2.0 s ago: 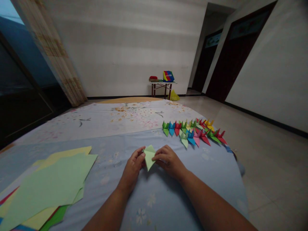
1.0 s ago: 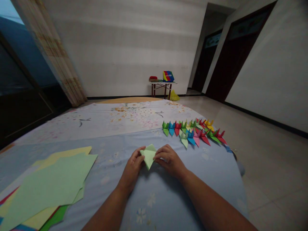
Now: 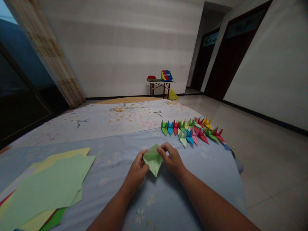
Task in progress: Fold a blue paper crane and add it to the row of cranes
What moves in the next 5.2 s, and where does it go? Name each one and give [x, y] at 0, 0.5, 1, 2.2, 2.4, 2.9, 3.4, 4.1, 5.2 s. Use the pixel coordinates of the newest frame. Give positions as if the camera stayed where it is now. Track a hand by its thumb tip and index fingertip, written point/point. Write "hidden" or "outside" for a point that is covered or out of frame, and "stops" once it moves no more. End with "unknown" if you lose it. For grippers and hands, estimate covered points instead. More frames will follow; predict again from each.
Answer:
light green folded origami paper: [154, 160] [150, 162] [151, 164] [146, 160] [147, 161] [151, 162] [151, 163] [156, 167] [151, 164]
left hand: [152, 165]/[151, 152] [151, 157]/[148, 156] [152, 162]/[150, 161] [150, 155]/[148, 153] [151, 156]/[149, 154] [157, 159]/[153, 154] [157, 165]/[153, 155] [161, 170]/[158, 157] [157, 164]/[153, 153]
right hand: [159, 150]/[160, 153] [154, 156]/[154, 154] [154, 155]/[154, 157] [154, 154]/[150, 155] [153, 156]/[151, 155] [153, 154]/[154, 156] [155, 152]/[155, 155] [158, 149]/[158, 152] [154, 156]/[156, 157]

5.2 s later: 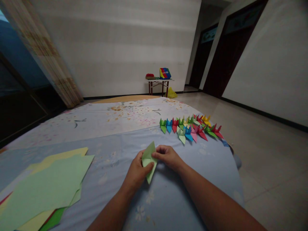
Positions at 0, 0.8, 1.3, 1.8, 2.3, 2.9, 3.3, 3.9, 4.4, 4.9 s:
left hand: [156, 162]/[152, 151] [152, 157]/[152, 155] [151, 159]/[150, 161] [150, 161]/[149, 164] [147, 164]/[143, 160] [149, 178]/[152, 169] [149, 179]/[152, 168] [150, 181]/[154, 168] stops
right hand: [152, 155]/[155, 155] [153, 152]/[156, 153] [153, 155]/[155, 156] [152, 157]/[154, 157] [150, 161]/[149, 156] [150, 160]/[151, 153] [151, 160]/[151, 160] [153, 159]/[151, 160] [146, 150]/[149, 152] [149, 145]/[149, 146]

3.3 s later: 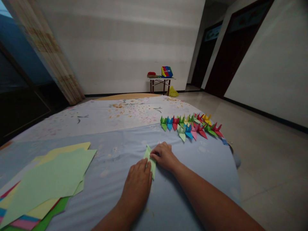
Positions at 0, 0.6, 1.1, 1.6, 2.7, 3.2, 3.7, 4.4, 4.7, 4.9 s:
right hand: [151, 156]/[151, 156] [153, 155]/[151, 156] [146, 146]/[150, 148] [149, 141]/[149, 142] [146, 149]/[150, 145] [152, 153]/[153, 151] [151, 154]/[151, 149] stops

